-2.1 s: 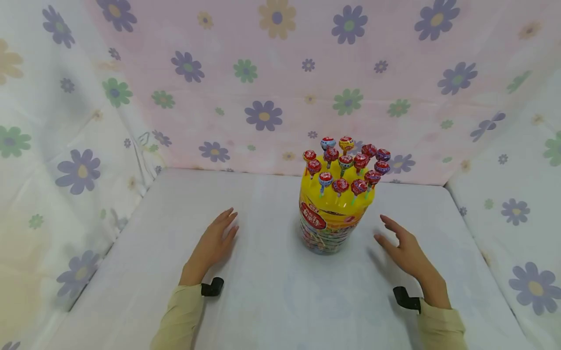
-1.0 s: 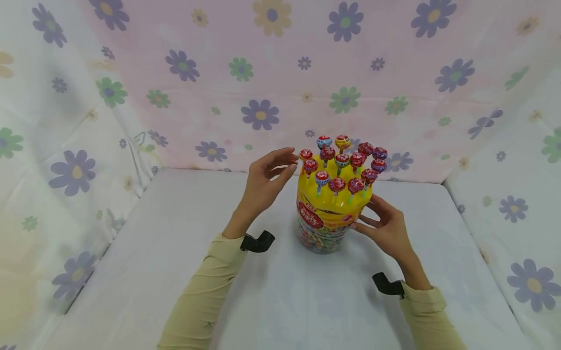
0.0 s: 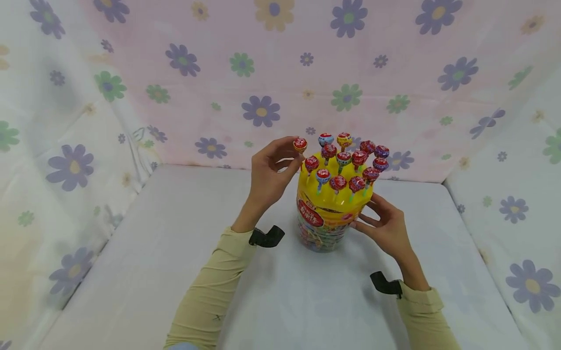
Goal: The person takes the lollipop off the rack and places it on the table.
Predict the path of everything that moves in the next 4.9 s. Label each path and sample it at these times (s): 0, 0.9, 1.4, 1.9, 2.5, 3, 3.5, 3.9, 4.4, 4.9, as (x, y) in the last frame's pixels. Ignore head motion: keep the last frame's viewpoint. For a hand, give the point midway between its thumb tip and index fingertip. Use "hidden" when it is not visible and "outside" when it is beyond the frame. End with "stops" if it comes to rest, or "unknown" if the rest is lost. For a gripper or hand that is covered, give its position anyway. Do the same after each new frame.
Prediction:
orange lollipop with orange stick: (300, 145) (269, 174) (265, 187) (264, 190) (261, 188) (259, 194) stops
left hand: (294, 150) (266, 177) (262, 190) (261, 194) (258, 193) (256, 193) (259, 188) (271, 178) (292, 168) (302, 169)

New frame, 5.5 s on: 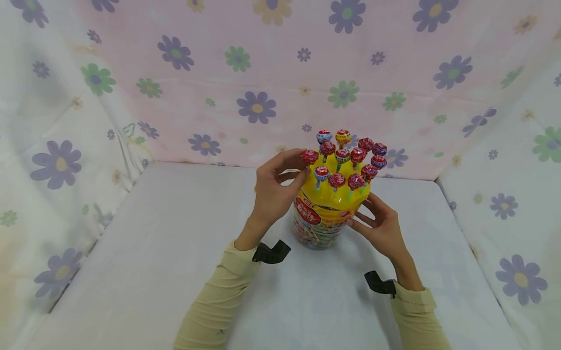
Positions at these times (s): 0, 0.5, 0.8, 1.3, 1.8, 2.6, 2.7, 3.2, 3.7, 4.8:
red lollipop with yellow-green stick: (309, 157) (279, 157) (269, 168) (258, 177) (252, 181) (245, 192) (244, 193) (243, 193) (245, 190) hidden
left hand: (300, 162) (274, 163) (264, 172) (254, 181) (248, 185) (240, 195) (240, 197) (238, 197) (240, 193) (264, 183)
right hand: (346, 203) (348, 203) (349, 204) (347, 208) (346, 212) stops

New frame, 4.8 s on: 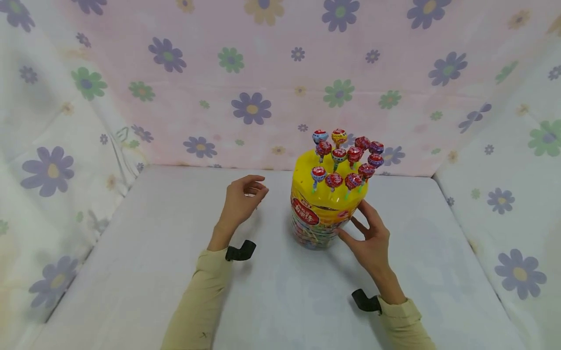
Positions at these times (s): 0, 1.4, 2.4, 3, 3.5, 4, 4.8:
blue lollipop with green stick: (318, 174) (317, 171) (262, 175) (240, 191) stops
left hand: (261, 185) (309, 175) (260, 177) (236, 193) (233, 193) (232, 191) (241, 186)

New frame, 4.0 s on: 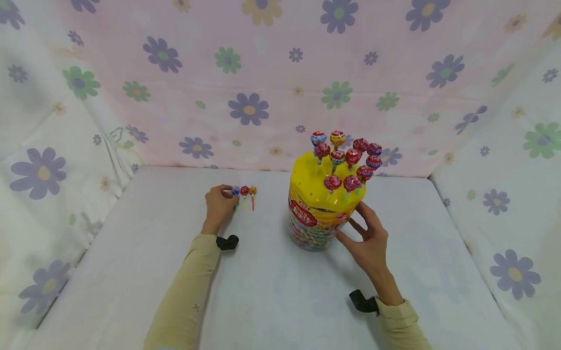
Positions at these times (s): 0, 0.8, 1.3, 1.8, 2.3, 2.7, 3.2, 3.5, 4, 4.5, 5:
blue lollipop with yellow stick: (318, 138) (318, 138) (318, 138) (317, 138) (313, 133) (301, 134) (284, 147) (273, 155) (254, 167) (230, 192) (223, 196)
left hand: (229, 192) (238, 187) (277, 157) (308, 142) (308, 137) (297, 138) (281, 153) (270, 159) (250, 171) (225, 193) (217, 198)

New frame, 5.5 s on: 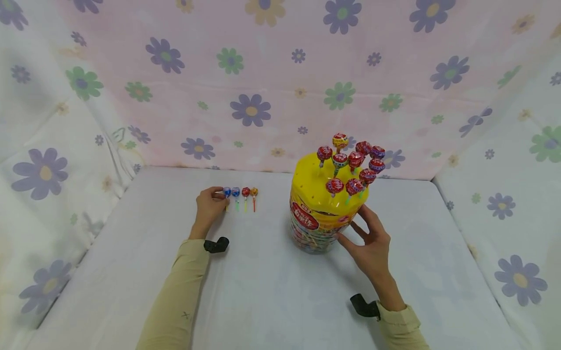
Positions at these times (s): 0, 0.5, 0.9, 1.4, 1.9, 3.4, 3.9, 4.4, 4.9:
dark red lollipop with yellow-green stick: (324, 154) (324, 154) (324, 154) (324, 154) (324, 154) (219, 189) stops
left hand: (220, 194) (219, 196) (228, 184) (267, 168) (302, 155) (213, 191) (214, 194) (213, 187) (271, 177)

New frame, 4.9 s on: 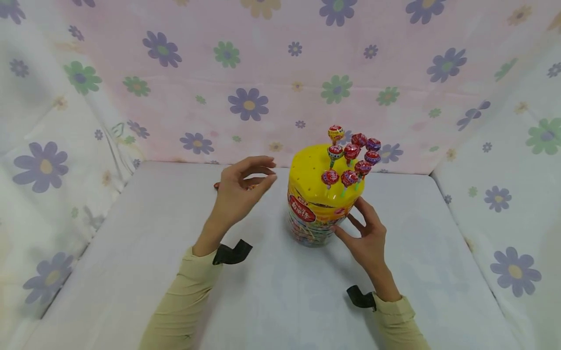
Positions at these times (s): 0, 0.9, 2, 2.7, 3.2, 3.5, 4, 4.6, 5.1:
pinkish red lollipop with yellow stick: (330, 178) (331, 178) (258, 165) (209, 189) stops
left hand: (268, 171) (322, 183) (253, 169) (205, 190) (202, 191) (203, 190) (200, 188) (253, 165) (313, 157)

